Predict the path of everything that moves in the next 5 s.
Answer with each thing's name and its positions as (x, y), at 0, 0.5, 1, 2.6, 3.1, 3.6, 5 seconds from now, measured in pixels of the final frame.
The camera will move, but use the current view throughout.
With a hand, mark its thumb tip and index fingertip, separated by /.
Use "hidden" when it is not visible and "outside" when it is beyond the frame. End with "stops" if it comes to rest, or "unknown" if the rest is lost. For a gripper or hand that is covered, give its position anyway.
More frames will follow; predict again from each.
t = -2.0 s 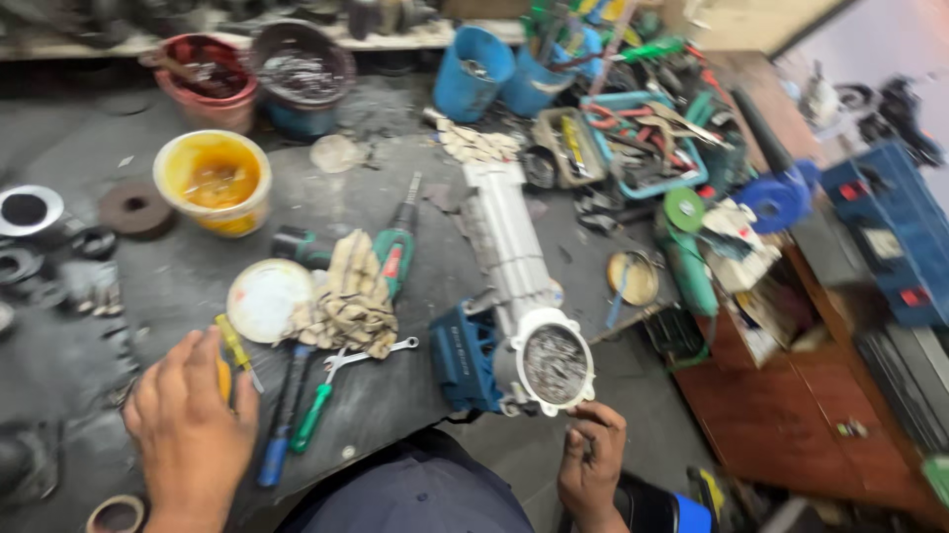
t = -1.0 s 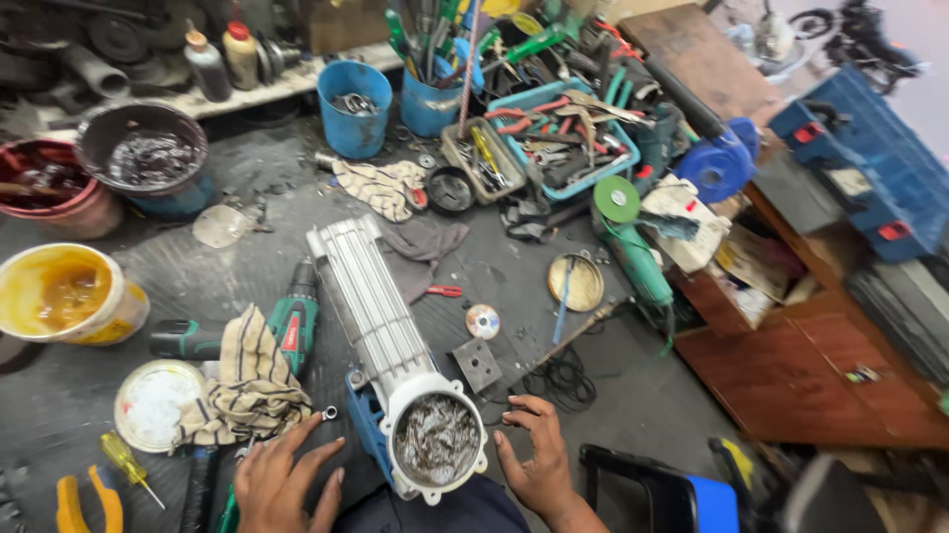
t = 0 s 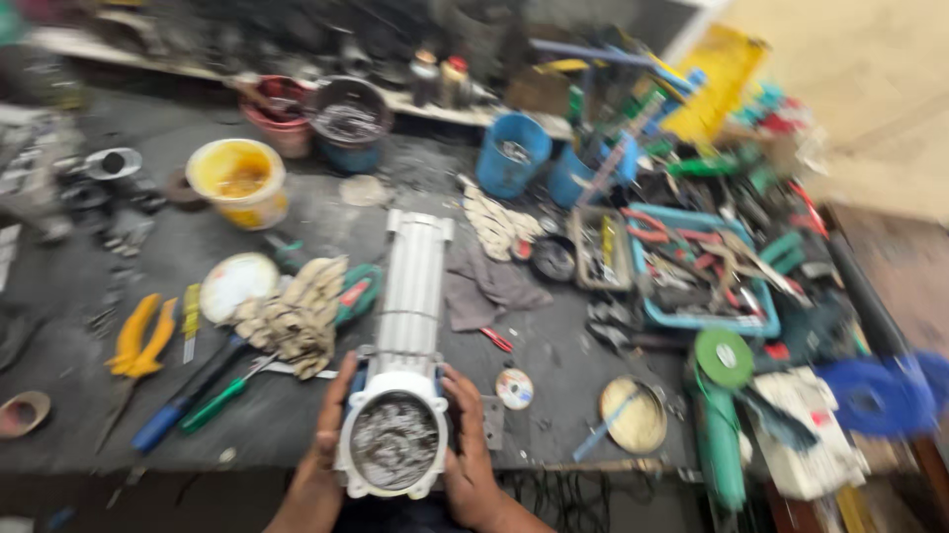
round silver metal cover: hidden hidden hidden hidden outside (397, 516) (408, 432)
left hand: (321, 430)/(361, 347) (317, 439)/(339, 364) outside (120, 309)/(128, 284) (236, 504)/(256, 495) (320, 470)/(332, 441) (335, 523)/(355, 448)
right hand: (438, 447)/(447, 379) (450, 365)/(426, 362) (517, 417)/(552, 372) outside outside (471, 508)/(480, 517) (459, 511)/(466, 435)

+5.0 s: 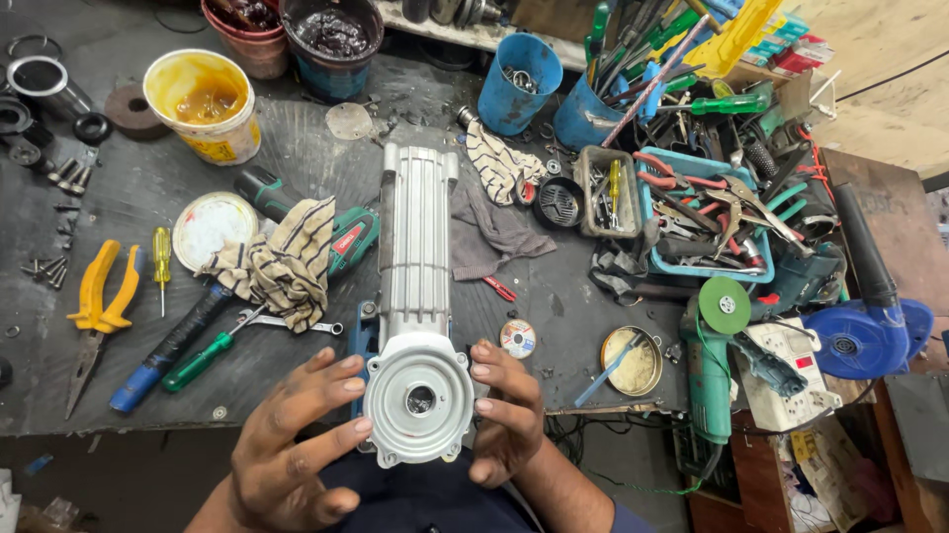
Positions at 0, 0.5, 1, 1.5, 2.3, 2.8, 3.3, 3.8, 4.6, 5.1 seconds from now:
round silver metal cover: (420, 400) (418, 404) (416, 421) (416, 422) (411, 419) (411, 415) (410, 425) (409, 414) (413, 402) (417, 416)
silver and blue demolition hammer body: (415, 303) (415, 303) (415, 303) (415, 303) (411, 307) (410, 315) (408, 327) (409, 312) (413, 300) (413, 300)
left hand: (349, 505)/(363, 421) (375, 501)/(378, 400) (378, 492)/(373, 411) (352, 438)/(369, 386) (352, 419)/(331, 315) (378, 403)/(336, 293) (352, 389)/(341, 353) (367, 393)/(367, 314) (363, 484)/(389, 449) (351, 507)/(373, 484)
right hand: (475, 477)/(480, 399) (457, 491)/(467, 380) (450, 490)/(469, 407) (464, 484)/(463, 379) (473, 405)/(481, 292) (455, 409)/(461, 302) (456, 406)/(460, 316) (455, 408)/(456, 311) (446, 461)/(448, 441) (457, 476)/(448, 460)

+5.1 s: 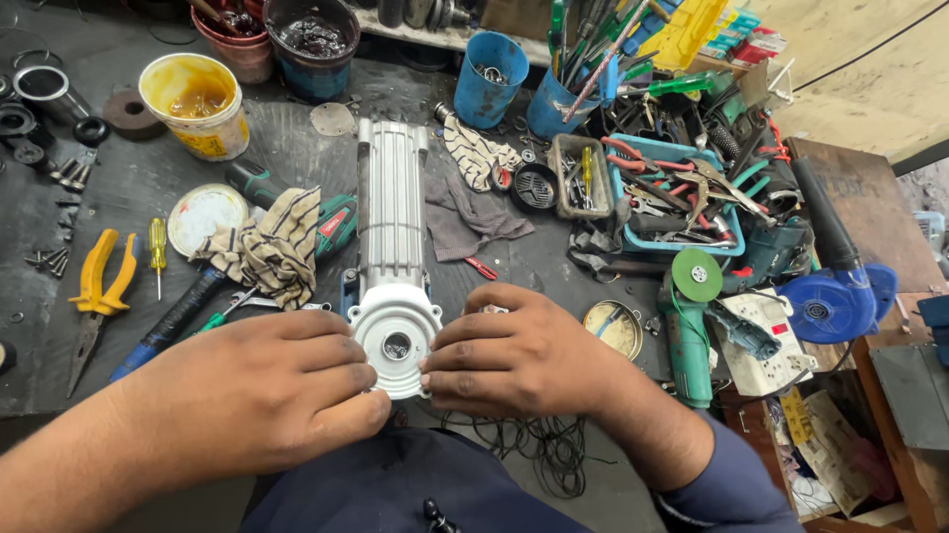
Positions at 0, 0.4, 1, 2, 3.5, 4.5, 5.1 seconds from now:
round silver metal cover: (396, 345) (397, 342) (394, 325) (445, 291) (504, 297) (461, 282) (441, 288)
thin black O-ring: hidden hidden hidden hidden hidden (491, 278) (465, 292)
left hand: (337, 425)/(356, 401) (359, 432)/(365, 420) (354, 408)/(356, 401) (325, 290)/(320, 258) (344, 385)/(337, 374) (495, 304)/(477, 313) (431, 301)/(413, 293)
right hand: (436, 401)/(425, 383) (438, 400)/(419, 383) (444, 370)/(420, 349) (509, 285)/(491, 268) (557, 295)/(539, 283) (507, 285)/(486, 267) (496, 290)/(470, 282)

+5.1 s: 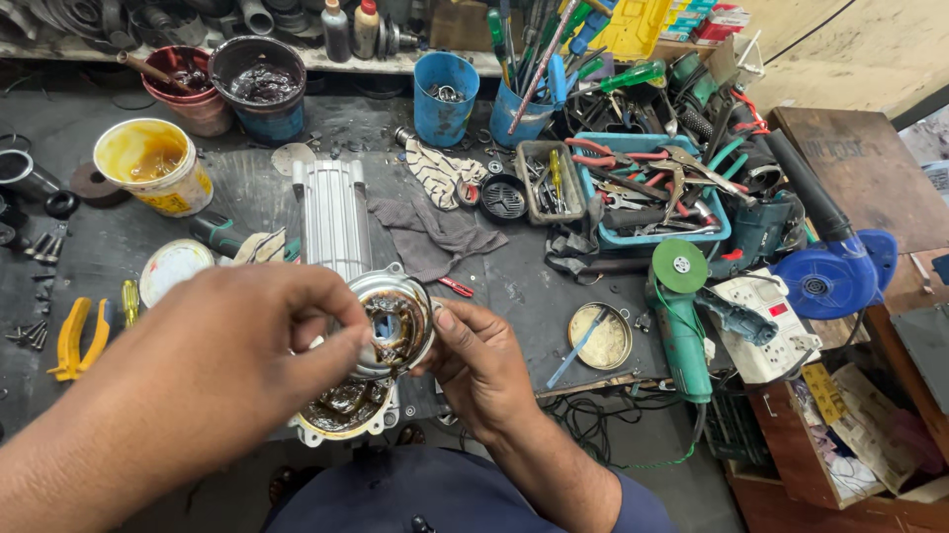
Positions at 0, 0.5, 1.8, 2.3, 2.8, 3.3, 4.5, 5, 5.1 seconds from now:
round silver metal cover: (390, 321) (349, 344) (368, 350) (360, 331) (359, 332) (329, 375) (343, 394) (351, 402) (352, 400)
thin black O-ring: (394, 329) (355, 346) (375, 351) (367, 332) (367, 331) hidden hidden hidden hidden
left hand: (356, 343)/(342, 336) (287, 340)/(310, 322) (317, 379)/(343, 309) (358, 398)/(325, 283) (303, 384)/(306, 296) (263, 396)/(276, 364) (327, 462)/(307, 362) (319, 435)/(309, 369) (305, 436)/(311, 368)
right hand: (445, 316)/(420, 310) (423, 336)/(393, 328) (440, 374)/(423, 321) (424, 354)/(408, 309) (430, 344)/(414, 314) (399, 402)/(382, 403) (393, 452)/(388, 353) (406, 462)/(395, 371) (413, 464)/(399, 365)

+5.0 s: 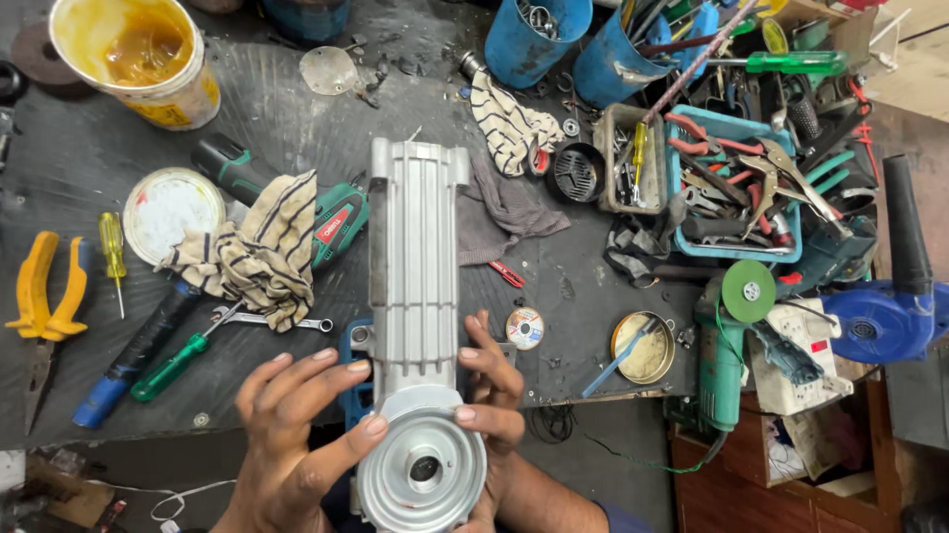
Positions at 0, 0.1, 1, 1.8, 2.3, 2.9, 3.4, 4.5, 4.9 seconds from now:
cream rag with dark stripes: (255, 255) (255, 255) (255, 255) (255, 255) (255, 255) (271, 256) outside (116, 452) (216, 473)
left hand: (384, 511)/(373, 422) (367, 511)/(374, 416) (375, 458)/(331, 441) (372, 469)/(316, 354) (378, 476)/(327, 347) (231, 274)/(235, 251) (164, 530)/(228, 510) (163, 424)/(150, 402) outside/(248, 458)
right hand: (472, 532)/(466, 417) outside/(470, 409) (476, 440)/(484, 369) (482, 455)/(484, 288) (474, 462)/(475, 302) outside/(556, 422) outside outside/(98, 465) (174, 439)/(236, 352)

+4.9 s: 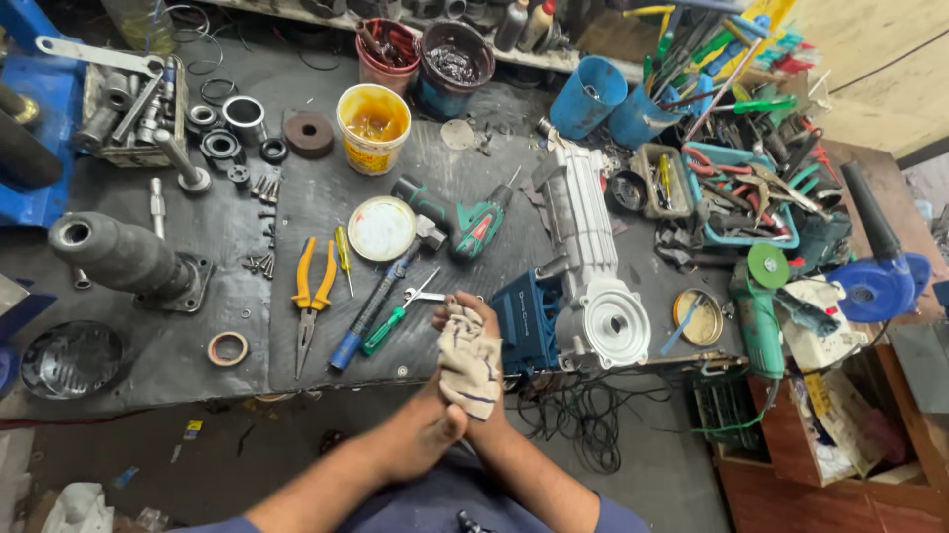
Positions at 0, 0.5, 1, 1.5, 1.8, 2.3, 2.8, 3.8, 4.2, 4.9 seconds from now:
cream rag with dark stripes: (469, 363) (429, 347) (420, 351) (427, 377) (410, 403) (426, 371) (429, 372) (342, 372) (356, 468) (318, 381)
left hand: (487, 421)/(488, 351) (414, 413)/(410, 407) (414, 395)/(406, 343) (434, 401)/(446, 364) (386, 381)/(438, 401) (412, 450)/(441, 362) (419, 424)/(418, 407) (276, 323)/(347, 360) (266, 401)/(335, 480) (352, 363)/(348, 391)
right hand: (437, 345)/(462, 294) (446, 293)/(419, 320) (464, 326)/(414, 311) (520, 321)/(413, 301) (387, 426)/(491, 343) (421, 358)/(427, 320) (447, 311)/(433, 343) (419, 478)/(369, 389) (383, 399)/(432, 320) (483, 445)/(482, 426)

